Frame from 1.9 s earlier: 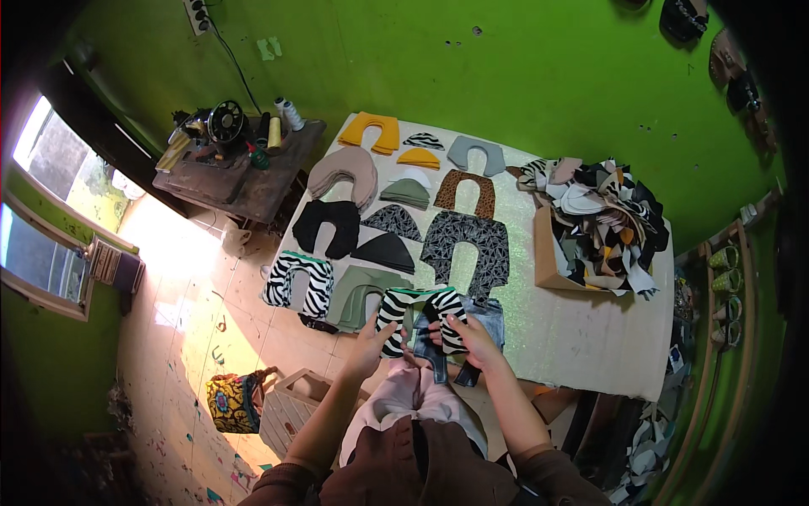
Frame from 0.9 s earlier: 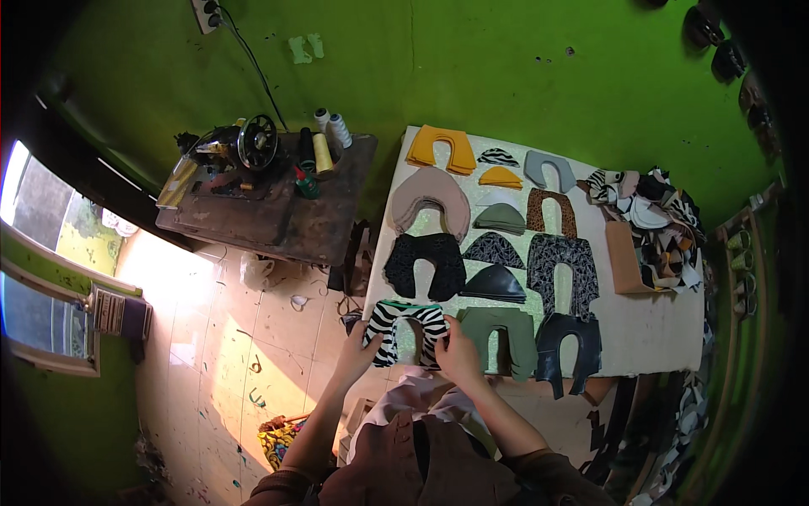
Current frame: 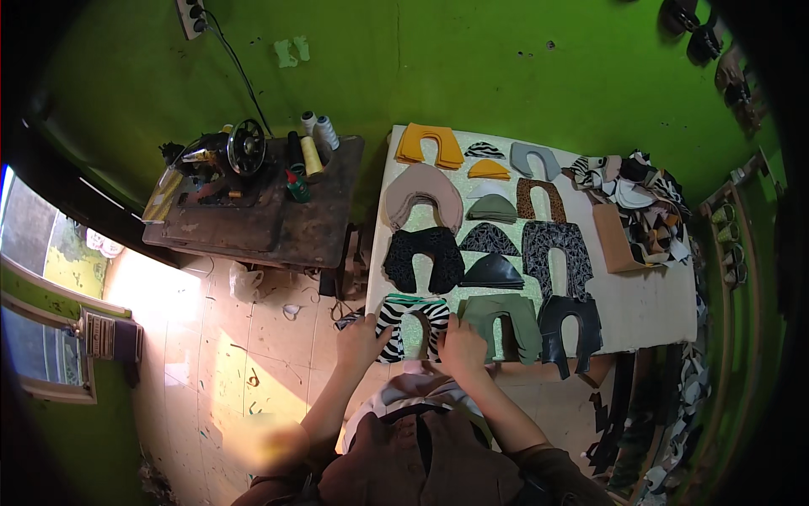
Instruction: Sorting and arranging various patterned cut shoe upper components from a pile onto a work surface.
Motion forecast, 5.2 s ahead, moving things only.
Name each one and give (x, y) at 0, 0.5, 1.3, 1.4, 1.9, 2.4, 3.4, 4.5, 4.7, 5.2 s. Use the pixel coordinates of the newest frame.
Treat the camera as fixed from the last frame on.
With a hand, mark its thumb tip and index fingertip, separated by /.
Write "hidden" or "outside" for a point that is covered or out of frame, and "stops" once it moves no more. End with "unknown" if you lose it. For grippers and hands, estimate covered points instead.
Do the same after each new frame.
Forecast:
left hand: (391, 330)/(371, 324) (407, 321)/(403, 295) (404, 313)/(400, 297) (408, 316)/(402, 293) (408, 334)/(401, 307) (490, 339)/(492, 325) (589, 337)/(586, 326) (620, 226)/(614, 219) (617, 220)/(611, 214) (653, 191)/(642, 182)
right hand: (442, 337)/(454, 315) (425, 320)/(429, 297) (421, 312)/(422, 297) (421, 315)/(424, 292) (418, 334)/(427, 306) (497, 336)/(497, 328) (594, 338)/(591, 329) (622, 200)/(618, 193) (624, 203)/(622, 202) (685, 183)/(676, 188)

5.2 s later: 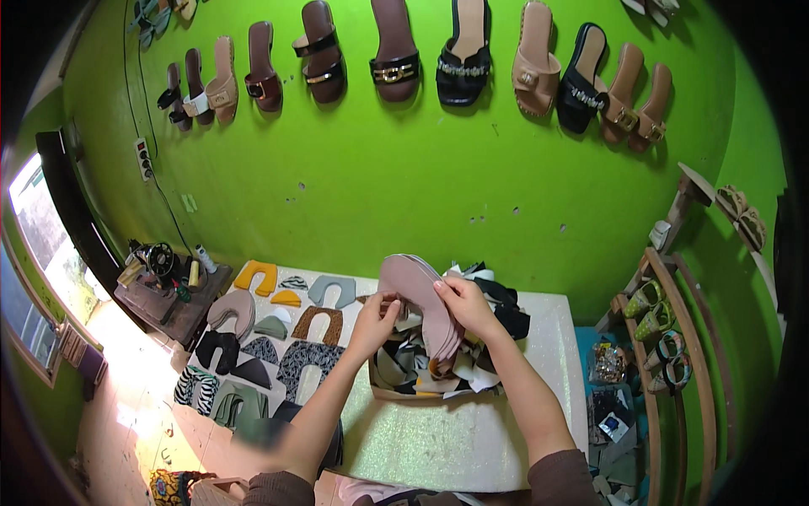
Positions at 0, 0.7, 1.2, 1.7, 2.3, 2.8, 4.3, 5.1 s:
dusty pink shoe upper stack: (417, 288) (425, 309) (405, 326) (407, 318) (394, 419) (401, 435) (401, 441) (360, 423)
left hand: (397, 304)/(393, 297) (432, 303)/(433, 301) (403, 314)/(418, 316) (376, 325)/(368, 311) (370, 424)/(376, 419) (383, 437)/(379, 420) (380, 445)/(390, 437) (337, 434)/(344, 420)
right hand: (436, 284)/(434, 293) (442, 304)/(431, 300) (416, 335)/(414, 312) (426, 320)/(420, 306) (409, 413)/(410, 401) (418, 430)/(423, 418) (417, 448)/(408, 437) (381, 438)/(377, 418)

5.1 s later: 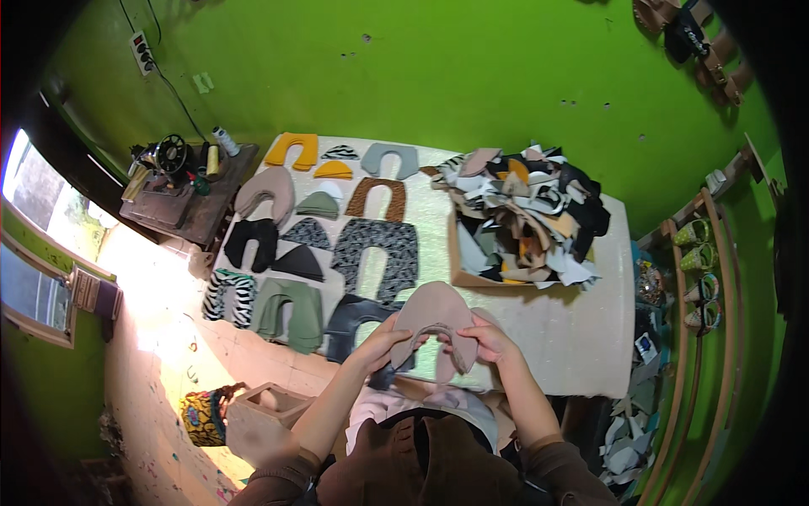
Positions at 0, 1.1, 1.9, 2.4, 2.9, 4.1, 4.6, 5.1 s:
dusty pink shoe upper stack: (435, 316) (317, 300) (278, 190) (276, 187) (274, 185) stops
dusty pink shoe upper stack: (484, 318) (484, 318) (484, 318) (484, 318) (484, 318) (484, 318) (479, 341) (474, 334)
left hand: (412, 332)/(416, 313) (284, 311)/(300, 303) (247, 191)/(261, 190) (246, 179)/(266, 181) (254, 189)/(258, 176) (368, 296)/(368, 282) (440, 354)/(439, 336) (448, 351)/(438, 334)
right hand: (459, 333)/(450, 310) (351, 310)/(342, 298) (305, 192)/(293, 192) (302, 182)/(299, 181) (299, 183)/(303, 177) (373, 282)/(368, 275) (462, 340)/(464, 322) (491, 348)/(507, 328)

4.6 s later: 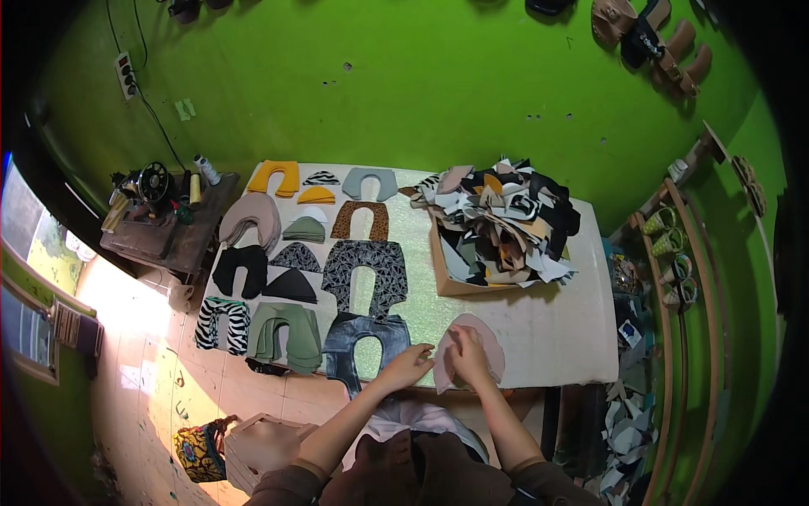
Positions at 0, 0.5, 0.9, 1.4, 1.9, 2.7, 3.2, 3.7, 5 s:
dusty pink shoe upper stack: (470, 344) (464, 340) (464, 340) (443, 321) (344, 279) (251, 224) (252, 207) stops
left hand: (435, 361)/(432, 345) (440, 358)/(428, 345) (444, 367)/(438, 361) (412, 339)/(420, 334) (315, 300)/(323, 285) (227, 237)/(236, 227) (230, 217)/(240, 208) (251, 232)/(253, 218) (471, 244)/(467, 224)
right hand: (453, 346)/(453, 329) (481, 351)/(494, 331) (478, 352)/(482, 339) (466, 331)/(456, 321) (383, 284)/(363, 278) (283, 221)/(271, 222) (282, 202)/(275, 200) (297, 221)/(293, 217) (499, 229)/(499, 221)

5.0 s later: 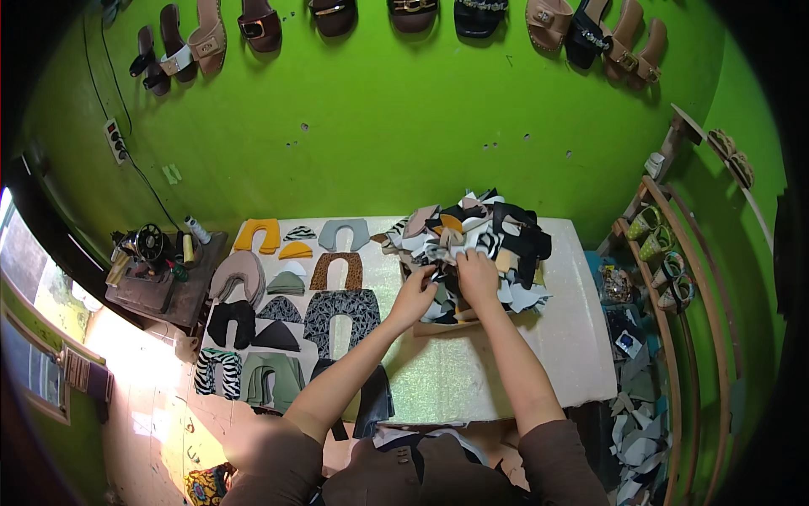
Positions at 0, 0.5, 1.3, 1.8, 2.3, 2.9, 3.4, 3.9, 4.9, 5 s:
zebra-print shoe upper stack: hidden (434, 278) (410, 283) (420, 284) (399, 297) (405, 319) (422, 336) (387, 316) (392, 324) (390, 328)
zebra-print shoe upper piece: hidden (469, 278) (469, 278) (469, 278) (469, 278) (469, 278) (469, 278) (451, 278) (443, 353) (434, 354)
left hand: (433, 285)/(428, 266) (424, 275)/(435, 283) (409, 275)/(410, 276) (402, 308)/(401, 307) (383, 284)/(389, 288) (400, 319)/(406, 297) (402, 330)/(411, 313) (371, 309)/(368, 290) (364, 299)/(388, 294) (377, 305)/(397, 299)
right hand: (460, 266)/(459, 257) (446, 304)/(448, 285) (414, 312)/(419, 285) (422, 289)/(418, 292) (433, 301)/(430, 280) (427, 323)/(429, 294) (436, 332)/(447, 310) (457, 281)/(464, 278) (420, 309)/(415, 302) (410, 311)/(405, 304)

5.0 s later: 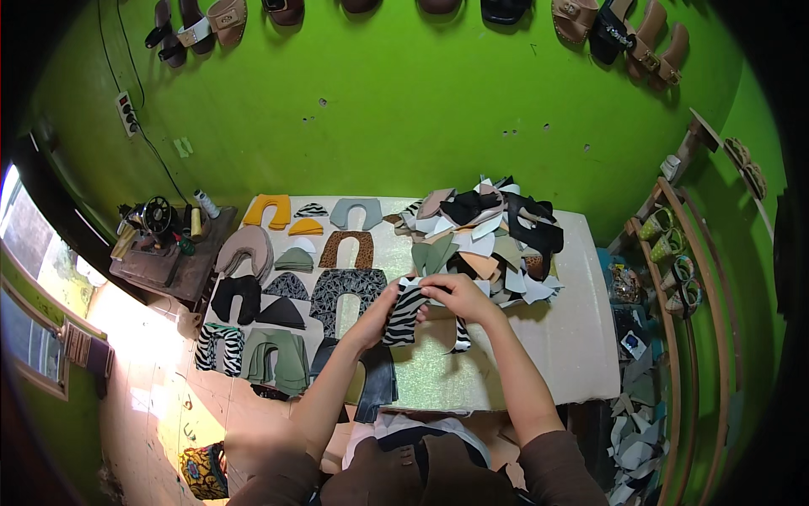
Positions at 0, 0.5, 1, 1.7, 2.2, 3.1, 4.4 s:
zebra-print shoe upper stack: (403, 307) (396, 299) (397, 307) (387, 304) (389, 306) (361, 329) (303, 354)
zebra-print shoe upper piece: (460, 329) (422, 299) hidden hidden hidden hidden hidden
left hand: (392, 283)/(412, 279) (384, 287)/(388, 283) (385, 300)/(386, 290) (382, 301)/(377, 292) (379, 299)/(375, 290) (345, 321)/(353, 324) (286, 363)/(290, 355)
right hand: (425, 291)/(421, 284) (430, 299)/(429, 290) (418, 315)/(413, 290) (427, 308)/(421, 297) (432, 309)/(420, 308) (387, 337)/(384, 322) (321, 357)/(316, 357)

